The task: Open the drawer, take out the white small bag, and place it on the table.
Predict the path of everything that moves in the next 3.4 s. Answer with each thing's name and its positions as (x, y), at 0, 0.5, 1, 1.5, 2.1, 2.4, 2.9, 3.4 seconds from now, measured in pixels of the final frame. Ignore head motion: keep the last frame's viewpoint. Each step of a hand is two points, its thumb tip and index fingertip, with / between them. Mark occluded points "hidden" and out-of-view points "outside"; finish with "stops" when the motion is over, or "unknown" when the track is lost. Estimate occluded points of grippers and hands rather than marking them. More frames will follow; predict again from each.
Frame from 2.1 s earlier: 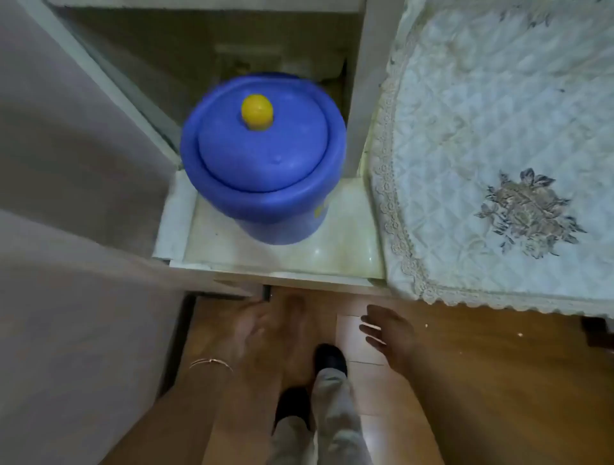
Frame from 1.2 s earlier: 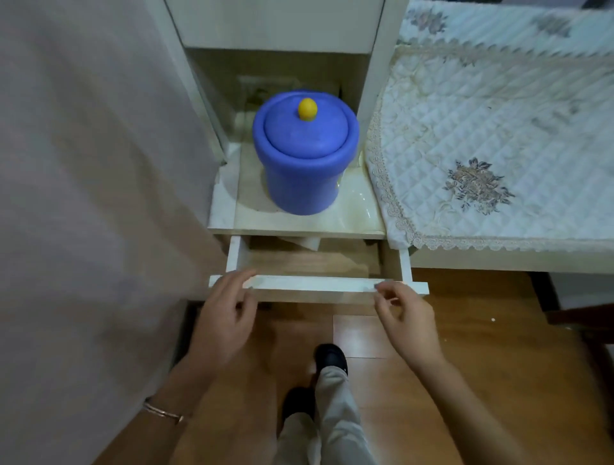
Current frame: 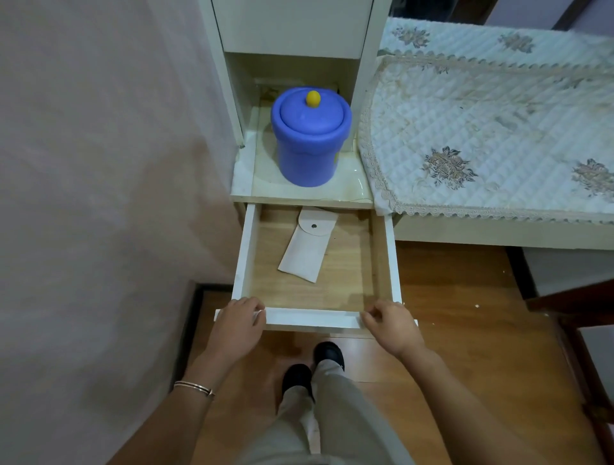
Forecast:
small white snap pouch: (308, 244) (308, 244) (307, 258) (351, 263) (412, 157) (413, 151) (436, 158) (436, 158)
left hand: (261, 308)/(263, 307) (262, 278)/(246, 253) (262, 275)/(241, 246) (268, 279)/(244, 252) (271, 270)/(242, 250) (269, 272)/(242, 250) (270, 276)/(250, 252) (276, 306)/(274, 316)
right hand: (364, 310)/(370, 322) (324, 265)/(331, 263) (301, 250)/(312, 258) (365, 258)/(371, 260) (411, 149)/(433, 147) (394, 161)/(420, 141) (376, 215)/(384, 199) (362, 316)/(362, 305)

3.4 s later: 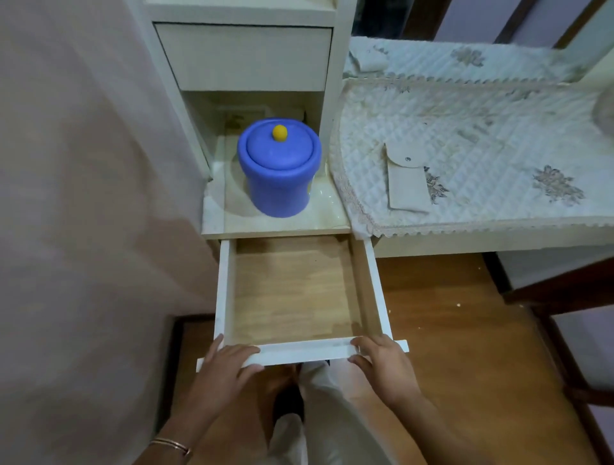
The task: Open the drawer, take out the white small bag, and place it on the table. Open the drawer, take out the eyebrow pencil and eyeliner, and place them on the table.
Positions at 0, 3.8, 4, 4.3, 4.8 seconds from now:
small white wooden drawer: (299, 305) (291, 253) stops
wide white drawer: (489, 242) hidden hidden hidden (468, 260)
right hand: (351, 351)/(351, 337) (572, 302)/(576, 304) (539, 293)/(537, 296) (506, 258)/(497, 257) (525, 273)/(520, 270)

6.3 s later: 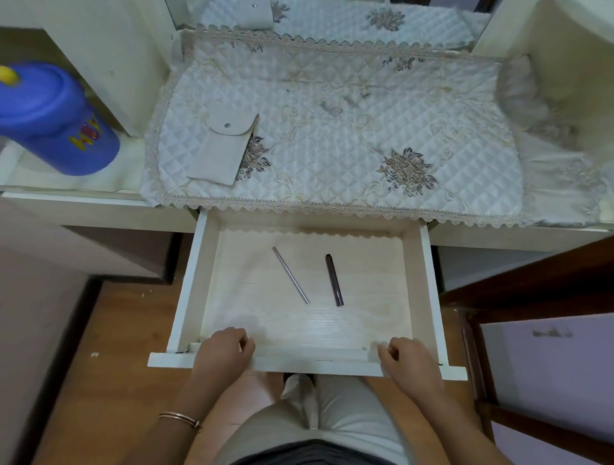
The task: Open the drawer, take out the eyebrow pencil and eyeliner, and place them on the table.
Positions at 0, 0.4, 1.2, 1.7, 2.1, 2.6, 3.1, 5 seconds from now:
wide white drawer: (307, 297) (313, 302) (313, 302) (313, 302) (313, 302) (309, 295) (310, 287) (308, 233)
thin silver eyebrow pencil: (291, 275) (270, 280) (293, 213) (289, 147) (291, 153) stops
black eyeliner pen: (334, 280) (334, 280) (325, 228) (336, 151) stops
left hand: (249, 334)/(243, 351) (281, 287)/(267, 286) (286, 233)/(290, 224) (289, 153)/(282, 146) (282, 178)/(277, 171) (263, 358)/(257, 353) (269, 345)/(261, 332) (242, 461)/(242, 462)
right hand: (380, 343)/(396, 367) (337, 302)/(339, 295) (326, 238)/(324, 233) (335, 142)/(342, 135) (346, 172)/(348, 159) (358, 365)/(364, 371) (356, 349)/(364, 343) outside

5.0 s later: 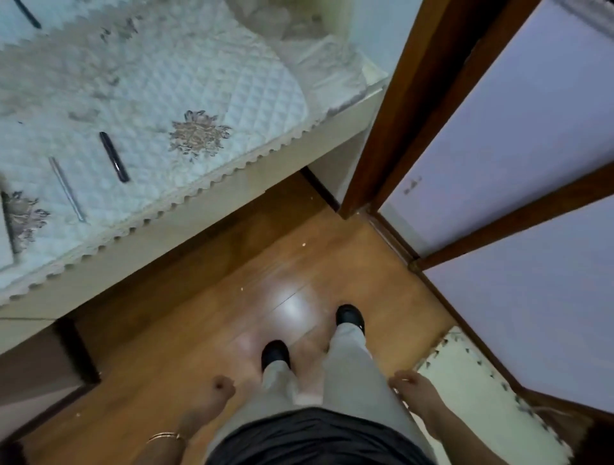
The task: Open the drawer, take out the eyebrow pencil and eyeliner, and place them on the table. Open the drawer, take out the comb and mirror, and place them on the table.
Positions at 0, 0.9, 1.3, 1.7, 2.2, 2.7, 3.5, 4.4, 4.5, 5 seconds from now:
small white wooden drawer: (321, 142) (321, 142) (321, 142) (321, 142) (323, 148) (325, 154) (337, 153) (353, 185) stops
left hand: outside (300, 354)/(307, 358) unknown

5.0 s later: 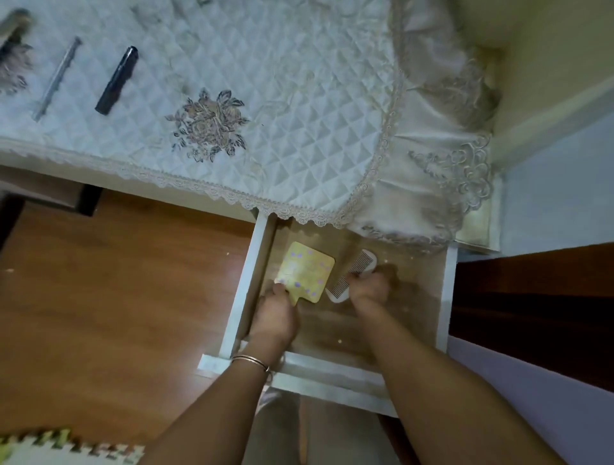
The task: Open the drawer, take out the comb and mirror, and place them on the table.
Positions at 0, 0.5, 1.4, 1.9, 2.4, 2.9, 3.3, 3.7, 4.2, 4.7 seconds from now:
small white wooden drawer: (341, 312) (341, 312) (341, 312) (341, 312) (343, 302) (343, 263) (345, 239) (332, 225) stops
yellow hand mirror: (303, 274) (312, 280) (211, 92) stops
small white comb: (352, 275) (343, 292) (262, 108) stops
left hand: (290, 303)/(278, 292) (296, 310)/(296, 302) (199, 119)/(197, 121) (266, 294)/(273, 289) (265, 386)/(262, 373) (290, 273)/(300, 219) (290, 218)/(307, 179) (277, 256)/(280, 240) outside outside
right hand: (346, 272)/(367, 278) (348, 293)/(347, 285) (274, 101)/(288, 91) (336, 266)/(334, 257) (368, 409)/(375, 400) (382, 299)/(410, 247) (409, 233)/(408, 197) (372, 267)/(363, 247) (299, 307)/(300, 297) (137, 324)/(138, 324)

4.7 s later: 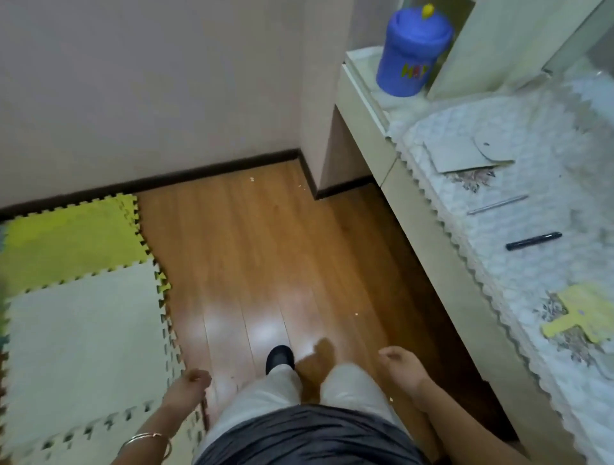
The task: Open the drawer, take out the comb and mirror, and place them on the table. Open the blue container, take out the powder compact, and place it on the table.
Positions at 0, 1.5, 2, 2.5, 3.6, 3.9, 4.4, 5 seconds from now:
blue lid with yellow knob: (423, 23) (423, 23) (423, 23) (422, 30) (422, 115) (421, 122) stops
round white powder compact: hidden hidden hidden hidden (413, 15) (410, 34) outside (481, 102)

